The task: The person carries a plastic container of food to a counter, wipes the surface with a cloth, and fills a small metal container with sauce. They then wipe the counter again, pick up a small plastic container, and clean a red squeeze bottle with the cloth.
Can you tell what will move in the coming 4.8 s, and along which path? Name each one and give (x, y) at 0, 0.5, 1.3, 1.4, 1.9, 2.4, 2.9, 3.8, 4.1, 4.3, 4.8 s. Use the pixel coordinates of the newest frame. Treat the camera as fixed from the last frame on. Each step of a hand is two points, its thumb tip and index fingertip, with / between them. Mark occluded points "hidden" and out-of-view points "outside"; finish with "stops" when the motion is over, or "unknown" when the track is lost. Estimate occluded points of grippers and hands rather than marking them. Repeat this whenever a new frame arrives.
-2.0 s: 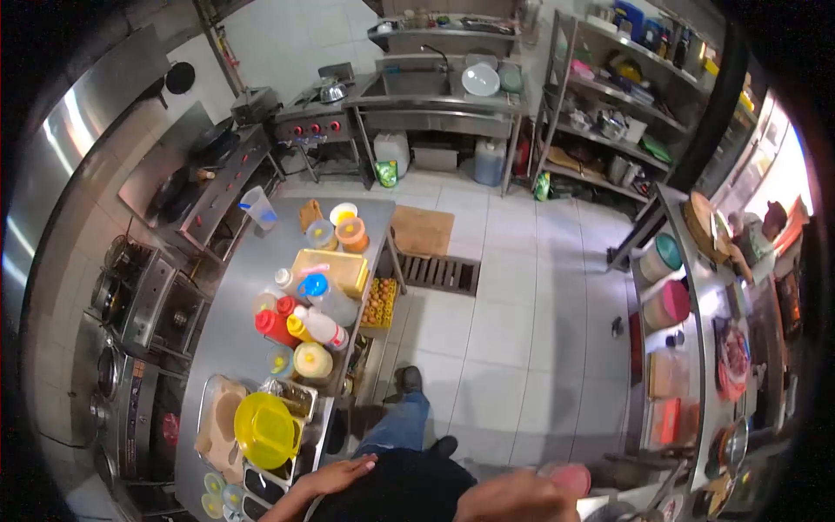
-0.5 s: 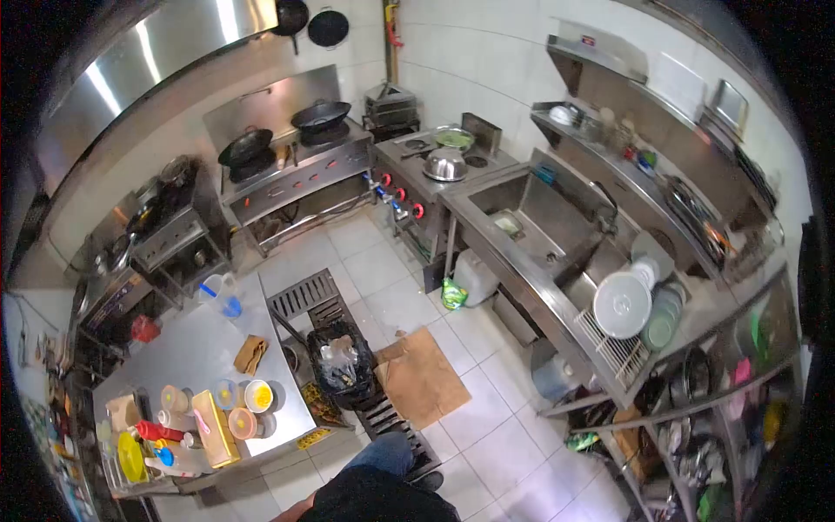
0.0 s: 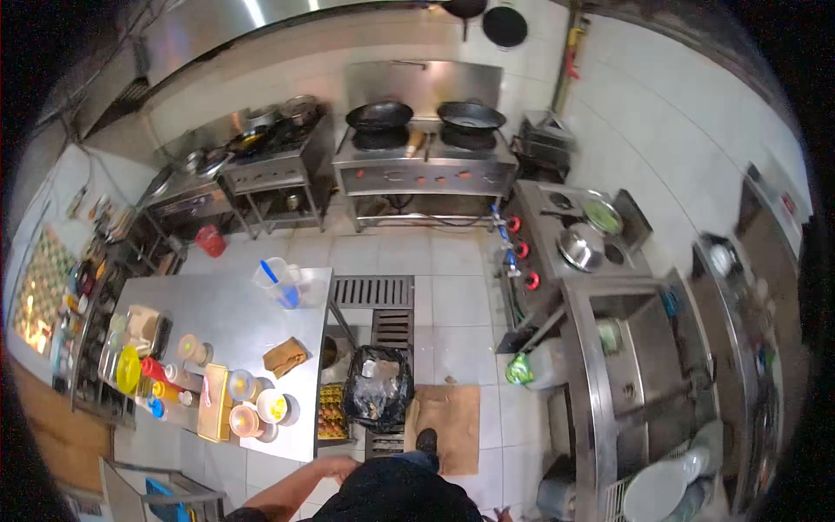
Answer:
clear plastic measuring jug with blue scoop: (278, 283) (278, 283) (278, 284) (280, 279) (269, 273) (225, 264) (172, 267) (130, 289) stops
left hand: (366, 466)/(364, 475) (332, 289)/(338, 295) (291, 274)/(293, 277) (291, 269)/(294, 270) (280, 262)/(286, 263) (233, 252)/(237, 251) (176, 256)/(179, 256) (127, 279)/(130, 284) unknown
right hand: (505, 504)/(493, 509) (513, 399)/(507, 413) (480, 291)/(480, 290) (467, 272)/(470, 272) (398, 218)/(401, 219) (333, 205)/(335, 205) (257, 209)/(260, 209) (206, 229)/(209, 231) unknown

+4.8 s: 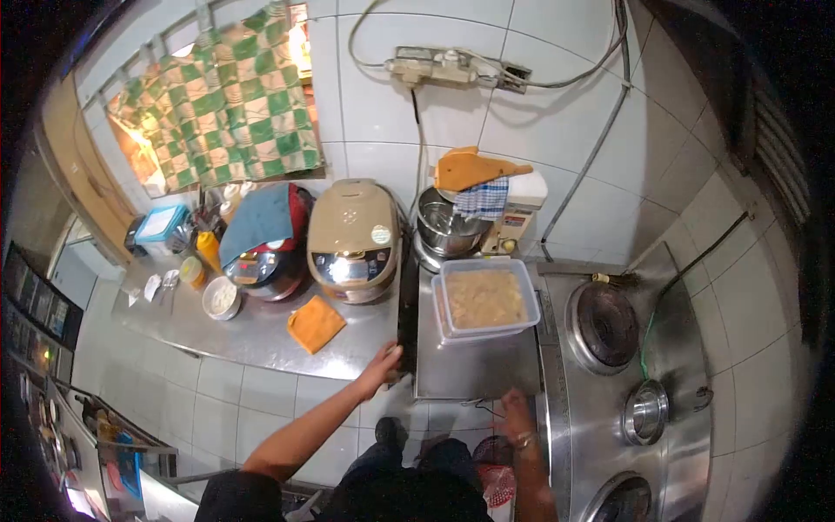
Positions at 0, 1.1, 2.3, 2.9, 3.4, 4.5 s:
clear lidded plastic food container: (484, 299) (481, 302) (477, 340) (302, 384) (250, 350) (253, 344)
left hand: (395, 350)/(394, 343) (445, 275)/(441, 283) (458, 360)/(444, 357) (273, 419)/(284, 415) (206, 369)/(227, 371) outside
right hand: (499, 408)/(500, 396) (528, 308)/(521, 317) (509, 336)/(497, 337) (326, 362)/(323, 364) (267, 337)/(272, 346) (345, 416)/(347, 405)

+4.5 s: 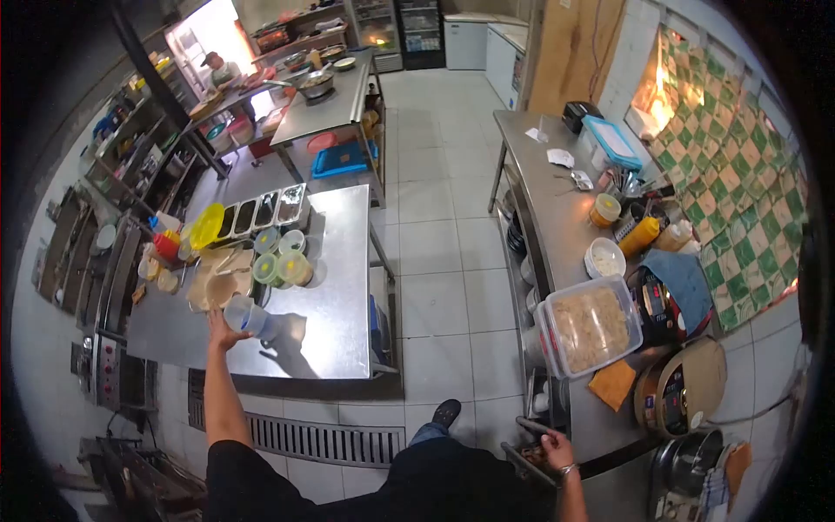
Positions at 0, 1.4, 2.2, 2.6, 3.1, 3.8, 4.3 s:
clear plastic measuring jug with blue scoop: (245, 317) (590, 465) (661, 484) stops
left hand: (248, 335)/(212, 300) (598, 493)/(608, 445) (663, 507)/(682, 469) (659, 503)/(673, 471) (656, 496)/(669, 476) (648, 507)/(660, 481) outside/(536, 520)
right hand: (542, 438)/(548, 432) (594, 505)/(606, 486) (680, 491)/(667, 479) (678, 492)/(665, 483) (674, 497)/(663, 489) (676, 495)/(665, 488) outside/(595, 518)

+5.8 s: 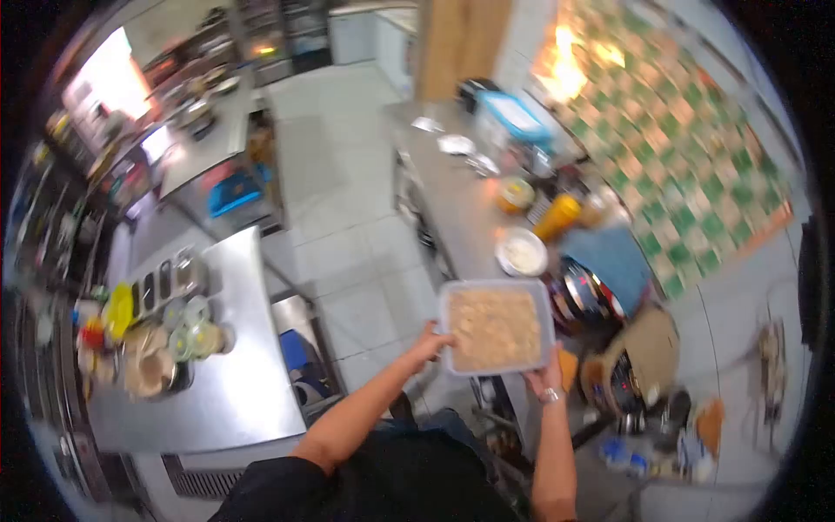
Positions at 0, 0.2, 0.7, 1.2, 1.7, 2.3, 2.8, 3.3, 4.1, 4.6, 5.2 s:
clear lidded plastic food container: (496, 328) (461, 332) (348, 272) (316, 158) (302, 124) (277, 129) (266, 149) hidden hidden hidden hidden
left hand: (453, 342)/(438, 324) (412, 346)/(402, 326) (307, 303)/(300, 287) (281, 180)/(277, 179) (277, 136)/(278, 138) (264, 142)/(265, 148) (253, 173)/(244, 174) (246, 176)/(239, 181) (292, 139)/(286, 151) (268, 86)/(268, 92) (260, 83)/(262, 87)
right hand: (556, 344)/(537, 339) (532, 343)/(511, 341) (404, 265)/(400, 262) (356, 147)/(353, 150) (331, 116)/(333, 118) (292, 114)/(299, 117) (273, 140)/(277, 141) (242, 174)/(245, 170) (318, 114)/(328, 124) (318, 87)/(326, 92) (283, 65)/(281, 65)

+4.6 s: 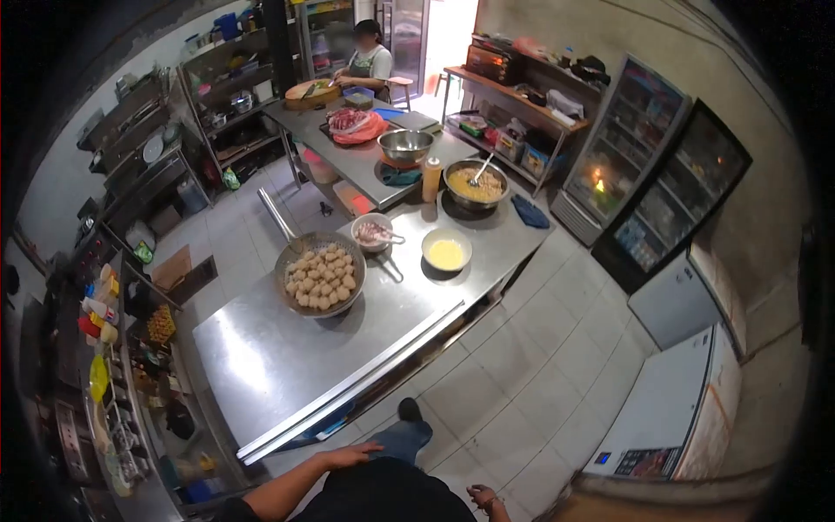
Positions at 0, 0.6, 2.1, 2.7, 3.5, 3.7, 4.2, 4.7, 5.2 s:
dark blue cloth: (530, 211) (530, 211) (509, 265) (447, 509) outside outside outside hidden hidden
left hand: (373, 462)/(382, 446) (428, 384)/(433, 380) (503, 386)/(495, 382) outside/(430, 516) outside outside outside unknown
right hand: (465, 487)/(473, 488) (541, 334)/(542, 326) (520, 277)/(519, 271) (455, 500)/(426, 498) outside outside unknown

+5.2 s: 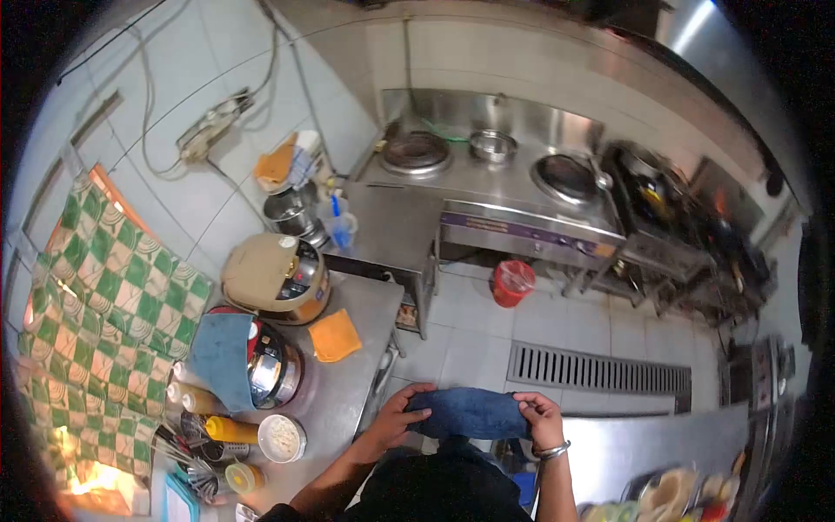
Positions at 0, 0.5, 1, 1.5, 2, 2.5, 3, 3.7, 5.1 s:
dark blue cloth: (470, 414) (410, 287) (398, 226) (392, 209) (371, 200) (350, 200) (349, 199) (416, 204) (385, 243)
left hand: (432, 414)/(433, 387) (410, 287)/(389, 269) (406, 241)/(385, 242) (387, 238)/(369, 241) unknown
right hand: (518, 405)/(517, 397) (430, 298)/(420, 280) (418, 218)/(406, 203) (393, 221)/(382, 217) (370, 204)/(360, 200) (344, 188)/(340, 181) (343, 190)/(337, 182) (409, 204)/(400, 196) (392, 254)/(374, 252)

